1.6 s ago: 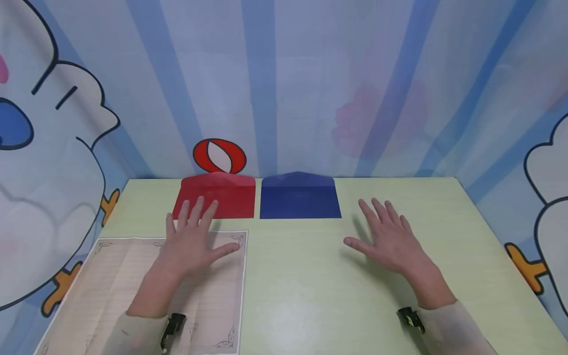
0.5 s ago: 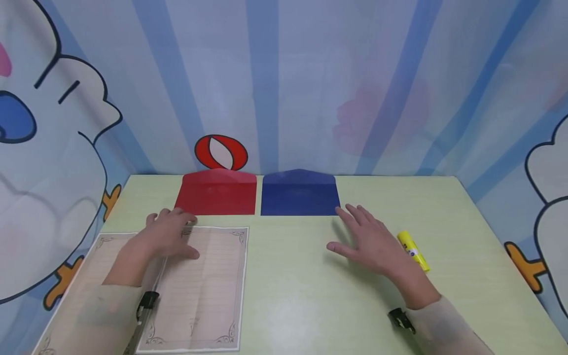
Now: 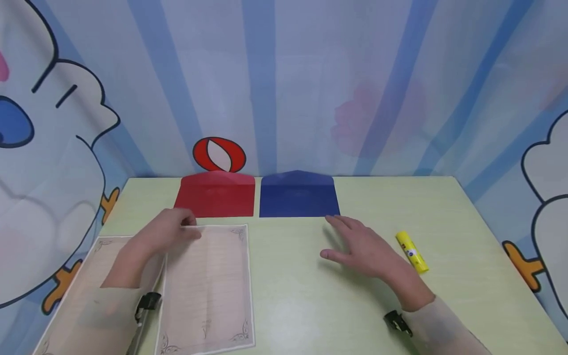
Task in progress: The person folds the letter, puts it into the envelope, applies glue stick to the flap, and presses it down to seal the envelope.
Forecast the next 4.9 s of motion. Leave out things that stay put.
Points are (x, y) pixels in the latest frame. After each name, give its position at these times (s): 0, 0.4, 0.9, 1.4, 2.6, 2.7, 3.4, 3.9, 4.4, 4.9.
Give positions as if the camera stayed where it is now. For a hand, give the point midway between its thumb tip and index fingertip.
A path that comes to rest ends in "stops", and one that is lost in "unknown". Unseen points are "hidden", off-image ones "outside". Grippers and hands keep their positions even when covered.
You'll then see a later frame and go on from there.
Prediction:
cream lined letter paper with ornate border: (208, 284) (227, 274) (267, 261) (292, 241) (299, 214) (299, 214) (297, 218) (311, 247) (301, 251) (300, 220)
left hand: (205, 229) (218, 214) (245, 204) (261, 190) (268, 202) (267, 202) (267, 208) (277, 230) (283, 228) (273, 211)
right hand: (320, 230) (316, 229) (308, 231) (321, 219) (330, 202) (328, 204) (328, 208) (329, 210) (324, 211) (321, 217)

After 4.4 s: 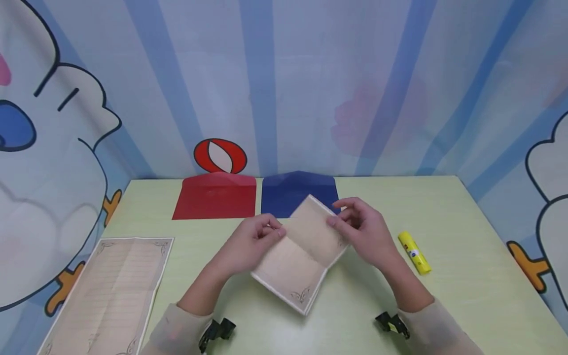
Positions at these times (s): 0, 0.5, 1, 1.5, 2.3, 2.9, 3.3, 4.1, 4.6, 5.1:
cream lined letter paper with ornate border: (302, 252) (301, 221) (304, 232) (302, 241) (295, 244) (293, 234) (293, 230) (293, 217) (301, 248) (286, 215)
left hand: (284, 230) (274, 212) (275, 213) (279, 216) (284, 220) (277, 214) (271, 211) (270, 211) (290, 233) (274, 212)
right hand: (326, 212) (323, 218) (327, 213) (326, 215) (285, 220) (296, 216) (316, 213) (313, 205) (295, 216) (302, 211)

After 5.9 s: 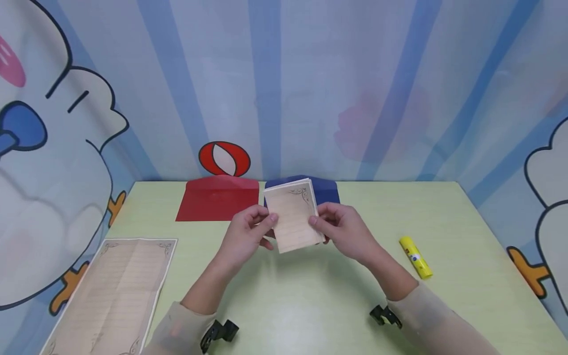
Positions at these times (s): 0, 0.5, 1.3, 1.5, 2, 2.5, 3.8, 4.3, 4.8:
cream lined letter paper with ornate border: (294, 216) (324, 201) (334, 201) (335, 202) (336, 207) (332, 211) (329, 212) (328, 211) (321, 221)
blue envelope: (323, 192) (323, 192) (297, 210) (303, 234) (290, 278) (288, 276) (284, 224) stops
left hand: (278, 213) (279, 217) (287, 233) (280, 245) (270, 257) (262, 248) (259, 208) stops
right hand: (308, 217) (333, 205) (343, 205) (344, 206) (344, 210) (341, 214) (339, 217) (337, 216) (334, 227)

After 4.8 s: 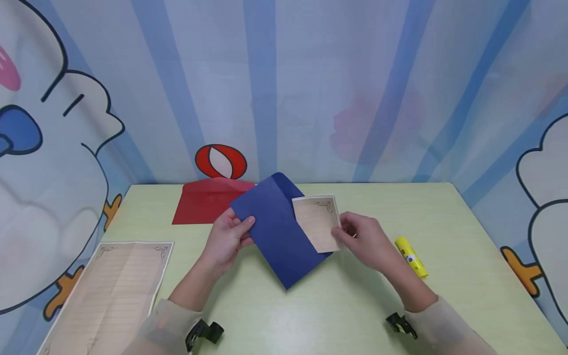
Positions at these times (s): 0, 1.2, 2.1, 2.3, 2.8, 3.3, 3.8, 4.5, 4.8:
blue envelope: (280, 230) (287, 228) (289, 223) (288, 220) (283, 221) (281, 218) (287, 218) (301, 261) (301, 270)
left hand: (257, 210) (263, 209) (263, 207) (262, 207) (253, 202) (251, 206) (251, 212) (255, 253) (255, 261)
right hand: (330, 228) (314, 224) (310, 224) (311, 223) (307, 227) (314, 220) (323, 220) (335, 234) (333, 243)

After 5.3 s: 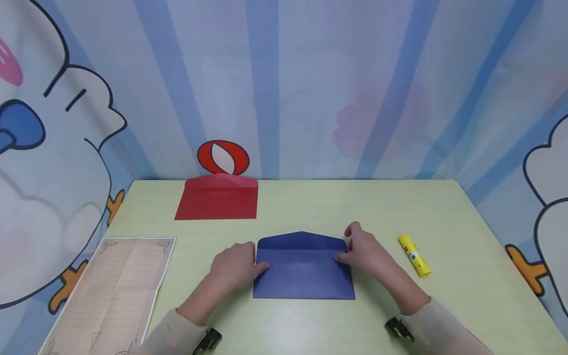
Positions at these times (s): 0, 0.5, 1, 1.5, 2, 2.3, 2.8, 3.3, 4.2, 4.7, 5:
yellow glue stick: (414, 255) (414, 255) (414, 255) (412, 256) (351, 230) (315, 232) (298, 231) (298, 226) (295, 225) stops
yellow glue stick cap: (404, 240) (404, 240) (404, 240) (397, 237) (346, 211) (322, 212) (315, 221) (314, 221) (313, 222) (314, 223) (326, 217)
left hand: (261, 260) (260, 251) (253, 230) (253, 221) (281, 217) (302, 224) (303, 228) (300, 226) (297, 226) stops
right hand: (336, 242) (363, 228) (391, 235) (391, 236) (340, 214) (313, 216) (309, 216) (306, 218) (306, 218) (308, 221) (319, 216)

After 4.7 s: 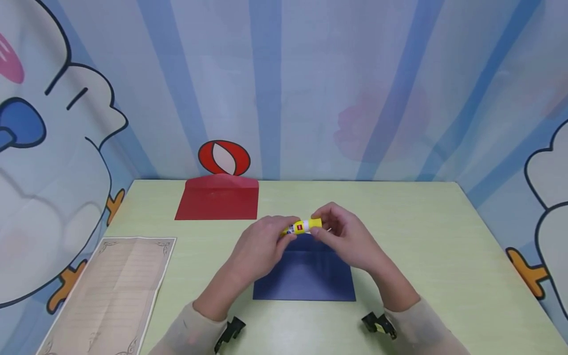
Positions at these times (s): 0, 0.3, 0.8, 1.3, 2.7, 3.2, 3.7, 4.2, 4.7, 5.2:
yellow glue stick: (297, 228) (295, 226) (294, 226) (294, 226) (293, 210) stops
yellow glue stick cap: (316, 224) (327, 219) (380, 215) (388, 229) stops
left hand: (297, 228) (294, 227) (294, 226) (293, 226) (291, 205) stops
right hand: (309, 222) (320, 217) (368, 214) (379, 227) (302, 218) stops

